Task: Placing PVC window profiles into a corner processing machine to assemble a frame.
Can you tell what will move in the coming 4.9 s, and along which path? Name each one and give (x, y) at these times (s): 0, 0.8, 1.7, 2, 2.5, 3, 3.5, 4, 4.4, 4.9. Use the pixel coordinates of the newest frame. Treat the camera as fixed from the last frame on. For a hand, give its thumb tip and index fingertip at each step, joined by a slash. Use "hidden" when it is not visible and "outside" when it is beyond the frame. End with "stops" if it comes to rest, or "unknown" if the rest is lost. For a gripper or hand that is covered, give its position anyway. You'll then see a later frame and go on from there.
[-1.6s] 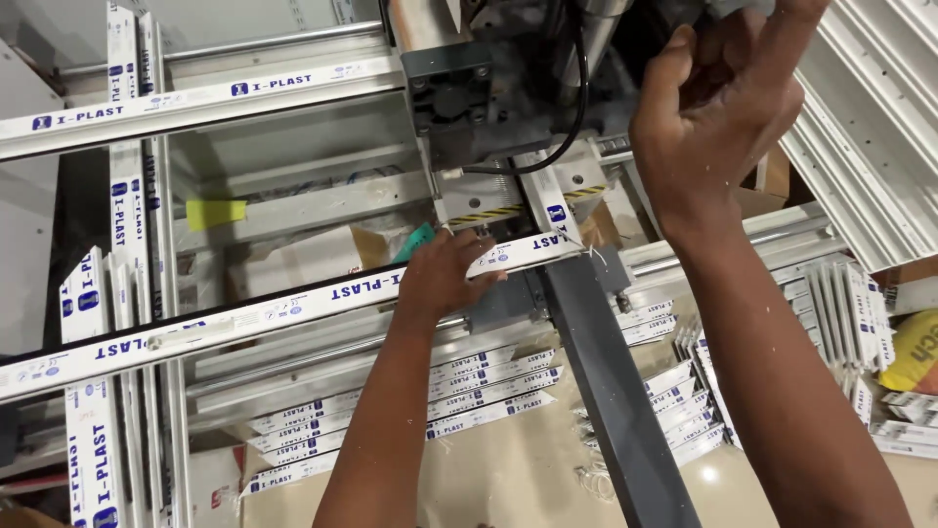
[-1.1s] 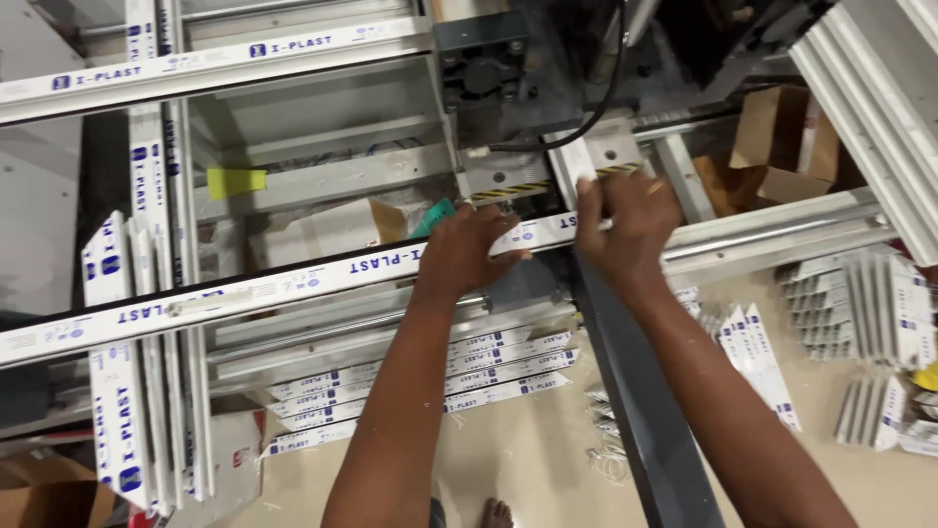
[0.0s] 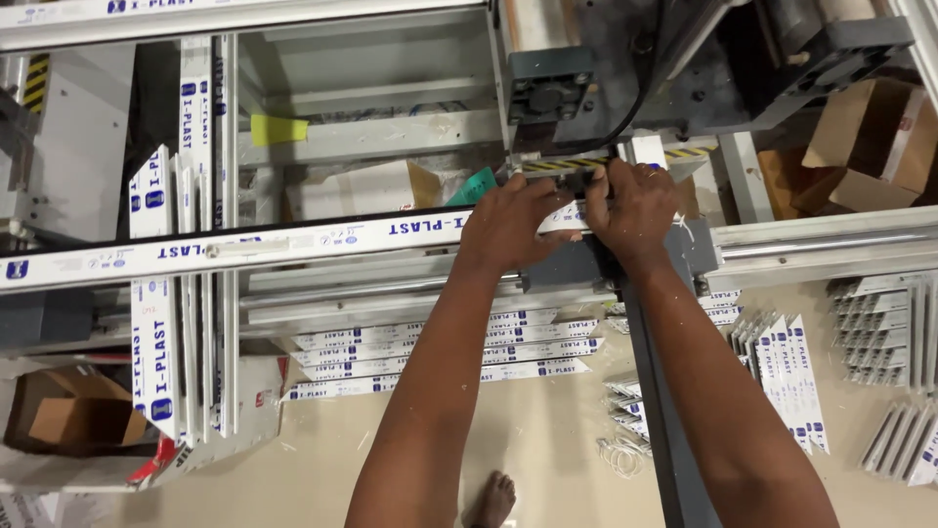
long white I-PLAST PVC profile with slot: (213, 252) (342, 236) outside outside outside outside outside (79, 462) (101, 450) outside
left hand: (568, 240)/(566, 199) (299, 343)/(279, 315) (90, 340)/(35, 302) (92, 339)/(48, 298) (128, 326)/(73, 289) (109, 339)/(62, 299) (98, 338)/(53, 297) (82, 339)/(33, 302) (74, 338)/(22, 302) (93, 354)/(41, 321)
right hand: (601, 170)/(611, 188) (676, 253)/(686, 280) (60, 296)/(90, 307) outside/(18, 312) outside outside (18, 332)/(33, 338) (81, 295)/(105, 307) (84, 292)/(106, 303) outside

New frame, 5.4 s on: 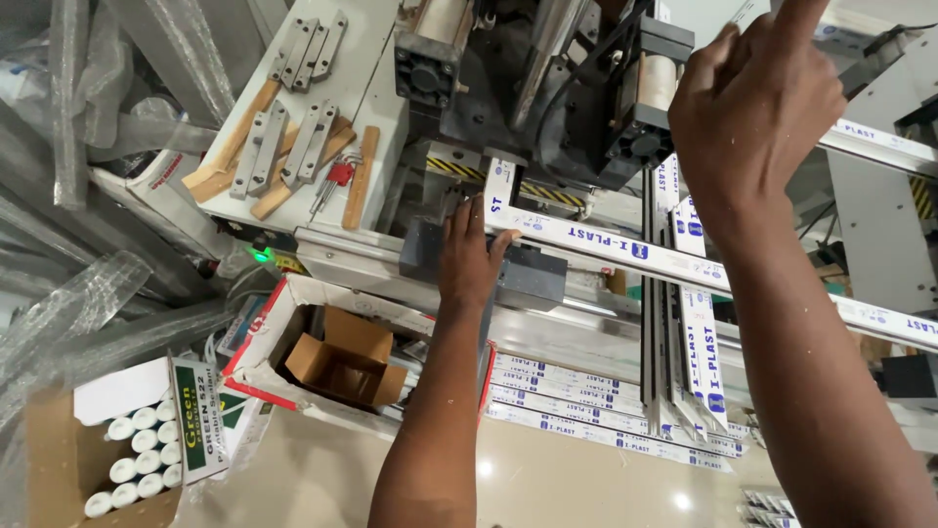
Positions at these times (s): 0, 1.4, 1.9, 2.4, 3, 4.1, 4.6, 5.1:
left hand: (516, 232)/(479, 195) (516, 243)/(484, 215) (517, 246)/(490, 220) (516, 249)/(490, 224) (508, 251)/(483, 225) (503, 252)/(479, 226) (505, 258)/(492, 227) (507, 256)/(497, 235)
right hand: (745, 63)/outside (591, 316)/(609, 234) (596, 316)/(606, 231) (593, 312)/(601, 233) (588, 311)/(595, 233) stops

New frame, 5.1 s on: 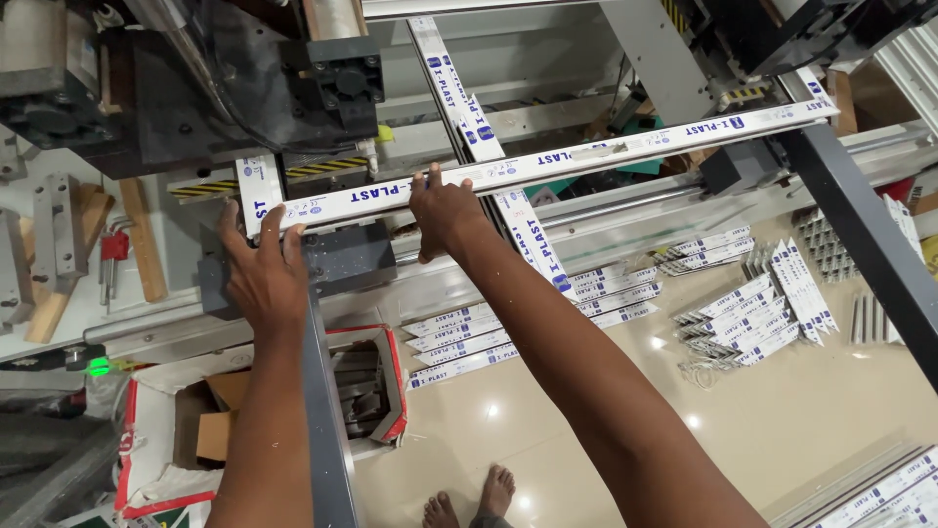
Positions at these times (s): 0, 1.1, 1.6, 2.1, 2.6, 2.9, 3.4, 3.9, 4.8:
left hand: (297, 230)/(277, 209) (351, 176)/(327, 143) (348, 182)/(282, 152) (353, 193)/(296, 195) (349, 198)/(283, 181) (340, 201)/(281, 188) (293, 233)/(233, 226) (289, 235)/(230, 227) (291, 226)/(236, 221)
right hand: (425, 266)/(420, 171) (473, 230)/(484, 137) (467, 229)/(480, 168) (471, 227)/(484, 180) (469, 258)/(482, 172) (513, 232)/(546, 166) (544, 218)/(571, 161) (569, 213)/(598, 163) (597, 223)/(632, 156)

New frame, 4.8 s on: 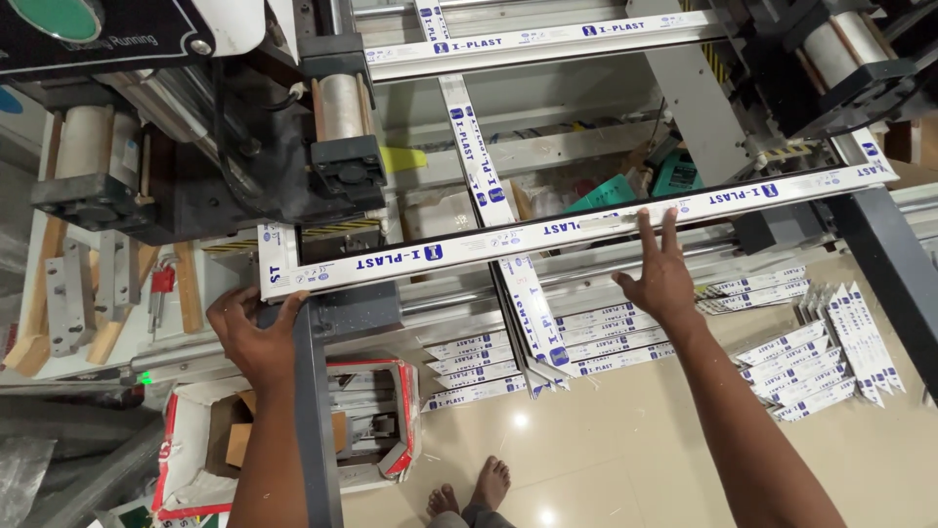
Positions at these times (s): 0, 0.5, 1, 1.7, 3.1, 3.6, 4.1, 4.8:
thin white plastic scrap strip: (633, 219) (633, 219) (640, 207) hidden (570, 172) (627, 174) hidden hidden
right hand: (614, 275)/(649, 207) (607, 262)/(627, 212) (635, 216)/(649, 195) (635, 190)/(624, 166) (593, 174)/(600, 151) (640, 173)/(638, 165) (592, 209)/(576, 194) (587, 215)/(584, 206)

